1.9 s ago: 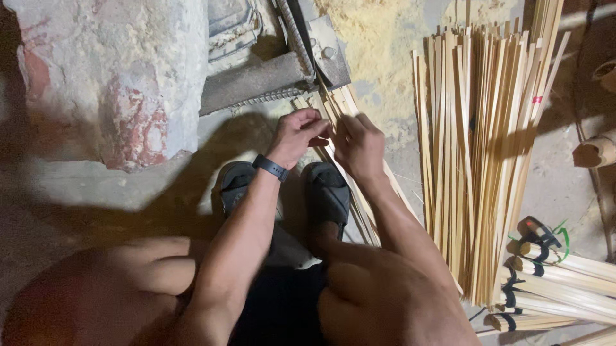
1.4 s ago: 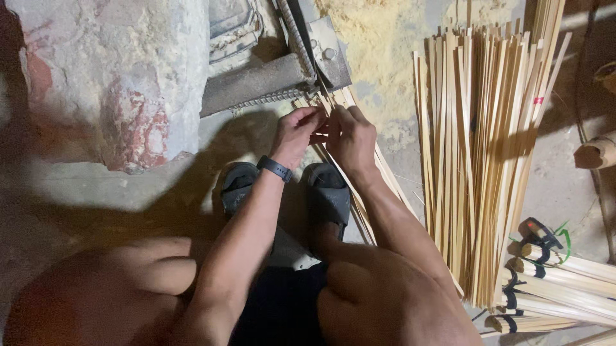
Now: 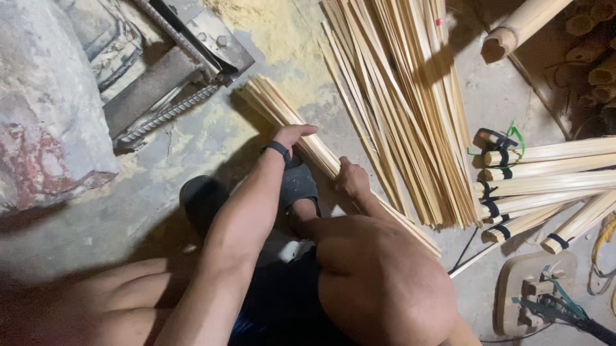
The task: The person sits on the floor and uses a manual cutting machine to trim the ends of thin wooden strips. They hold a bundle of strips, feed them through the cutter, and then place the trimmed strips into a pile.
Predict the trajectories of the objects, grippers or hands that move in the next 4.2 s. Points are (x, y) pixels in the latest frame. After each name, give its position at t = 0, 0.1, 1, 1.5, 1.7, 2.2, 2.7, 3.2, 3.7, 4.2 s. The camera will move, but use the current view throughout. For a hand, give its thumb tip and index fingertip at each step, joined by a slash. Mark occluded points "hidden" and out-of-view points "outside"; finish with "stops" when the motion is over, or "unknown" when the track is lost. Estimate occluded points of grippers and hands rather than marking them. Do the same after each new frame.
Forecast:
bundle of thin wooden strips: (329, 161) (331, 161) (571, 170) (579, 217) (586, 241) (579, 245) (562, 259) (536, 322) (460, 147) (438, 109)
thin wooden strip: hidden hidden (320, 135) (378, 157) (384, 150) (381, 144) (382, 142) (382, 142) (385, 140) hidden
left hand: (323, 121)/(322, 121) (330, 119)/(328, 120) (354, 144)/(343, 152) (373, 147)/(366, 131) (398, 143)/(373, 136) (387, 168)/(390, 152) (410, 168)/(388, 155) (411, 148)/(391, 133) (375, 158)/(374, 153) (368, 161)/(373, 166)
right hand: (324, 177)/(338, 161) (326, 177)/(339, 161) (557, 164)/(575, 148) (544, 226)/(563, 215) (593, 240)/(605, 224) (613, 263)/(615, 260) (615, 262)/(608, 263) outside (506, 169)/(487, 151) (451, 167)/(434, 162)

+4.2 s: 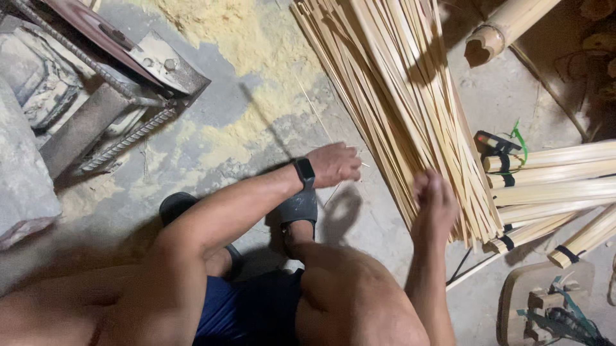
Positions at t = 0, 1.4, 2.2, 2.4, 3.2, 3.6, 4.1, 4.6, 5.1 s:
bundle of pale wooden strips: hidden outside hidden hidden (299, 108) (299, 118) (291, 119) (290, 111) (306, 115)
red plastic ribbon: hidden hidden hidden hidden (335, 162) (344, 172) (328, 194) (313, 192) (335, 204)
left hand: (352, 171)/(356, 176) (321, 182)/(317, 178) (336, 138)/(332, 128) (356, 37)/(388, 25) (282, 82)/(311, 62) (323, 111)/(319, 92) (299, 115)/(308, 103) (297, 106)/(309, 101) (304, 123)/(330, 121)
right hand: (437, 180)/(421, 173) outside unknown

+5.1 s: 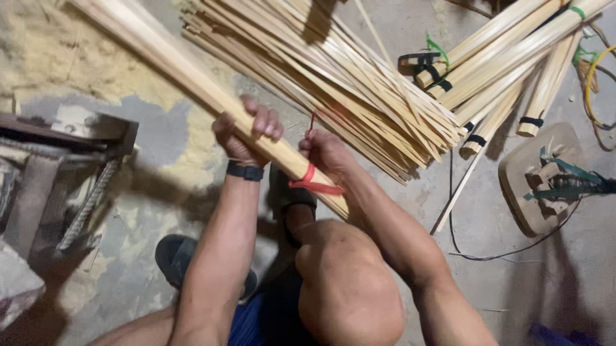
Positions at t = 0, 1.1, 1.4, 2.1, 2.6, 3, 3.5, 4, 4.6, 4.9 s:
bundle of pale wooden strips: (226, 108) (213, 113) (242, 138) (241, 175) (240, 181) (250, 184) (239, 182) (245, 182) (237, 182) (245, 181)
red plastic ribbon: (308, 181) outside hidden hidden hidden hidden hidden hidden hidden hidden
thin wooden strip: hidden hidden hidden hidden (228, 151) (210, 156) hidden hidden hidden hidden
left hand: (227, 115)/(250, 103) (222, 98)/(227, 98) (233, 117)/(239, 118) (198, 150)/(193, 143) (194, 158)/(200, 152) (190, 159)/(196, 152) (189, 156)/(191, 151) (183, 155)/(191, 149) (179, 154)/(180, 148) (186, 160)/(188, 154)
right hand: (308, 133)/(309, 134) (462, 24)/(468, 27) (296, 186)/(297, 152) (246, 175)/(244, 157) (224, 153)/(219, 149) (175, 151)/(168, 146) (219, 160)/(215, 156) (170, 149)/(169, 146) (205, 146)/(197, 144) (163, 148)/(159, 143)

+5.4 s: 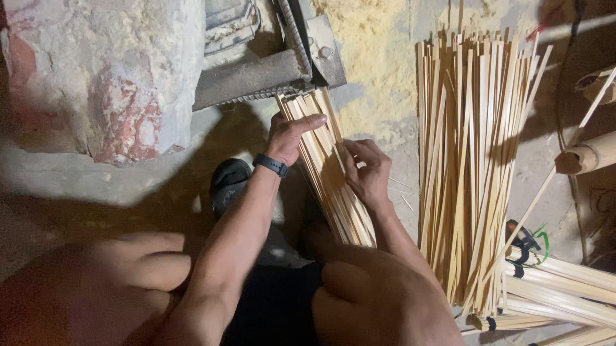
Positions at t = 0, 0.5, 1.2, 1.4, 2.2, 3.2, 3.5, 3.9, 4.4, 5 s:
left hand: (321, 121)/(320, 115) (309, 117)/(311, 111) (312, 121)/(314, 116) (317, 123)/(317, 117) (320, 121)/(320, 115) (322, 122)/(321, 116) (317, 121)/(318, 120) (321, 122)/(321, 118) (316, 118)/(318, 116) (316, 119)/(313, 119)
right hand: (344, 150)/(342, 142) (323, 106)/(326, 102) (326, 113)/(330, 118) (346, 135)/(344, 130) (337, 143)/(340, 142) (344, 146)/(345, 139) (335, 119)/(334, 113) (347, 148)/(346, 136) (334, 116)/(332, 112) (327, 112)/(328, 105)

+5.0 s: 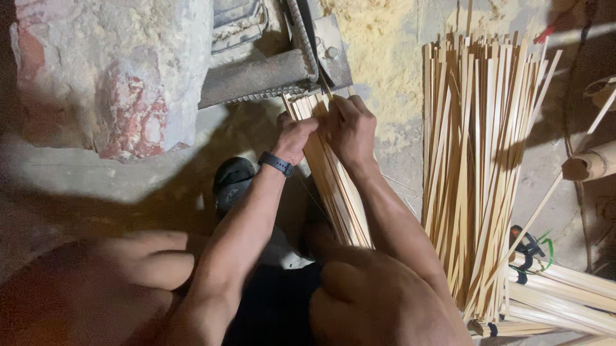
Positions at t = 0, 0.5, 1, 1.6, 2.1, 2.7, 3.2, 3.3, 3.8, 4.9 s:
left hand: (320, 120)/(317, 120) (324, 120)/(325, 117) (326, 123)/(327, 118) (326, 122)/(326, 119) (324, 122)/(323, 116) (328, 121)/(324, 114) (318, 118)/(323, 115) (317, 118)/(323, 114) (322, 122)/(325, 110) (318, 122)/(314, 122)
right hand: (332, 113)/(334, 106) (344, 125)/(340, 124) (349, 149)/(347, 142) (349, 147)/(350, 139) (343, 126)/(343, 131) (347, 141)/(344, 139) (333, 112)/(338, 115) (331, 106)/(336, 108) (349, 132)/(343, 135) (334, 112)/(334, 107)

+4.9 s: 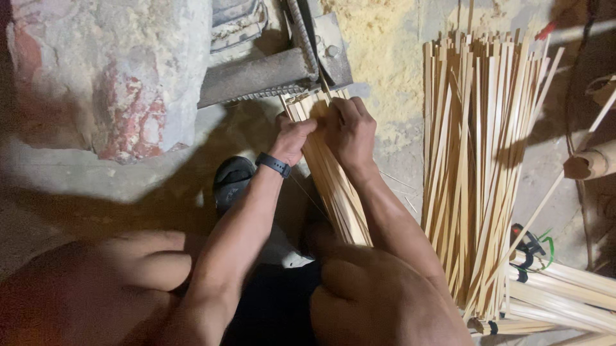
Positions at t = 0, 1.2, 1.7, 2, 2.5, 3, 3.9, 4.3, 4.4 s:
left hand: (318, 121)/(314, 120) (322, 121)/(320, 110) (327, 123)/(325, 121) (324, 122)/(324, 119) stops
right hand: (334, 110)/(334, 106) (345, 122)/(340, 117) (348, 150)/(349, 142) (351, 138)/(342, 137) (350, 134)/(351, 126) (336, 115)/(334, 114) (347, 172)/(346, 173) (369, 165)/(367, 168) (363, 155)/(360, 156)

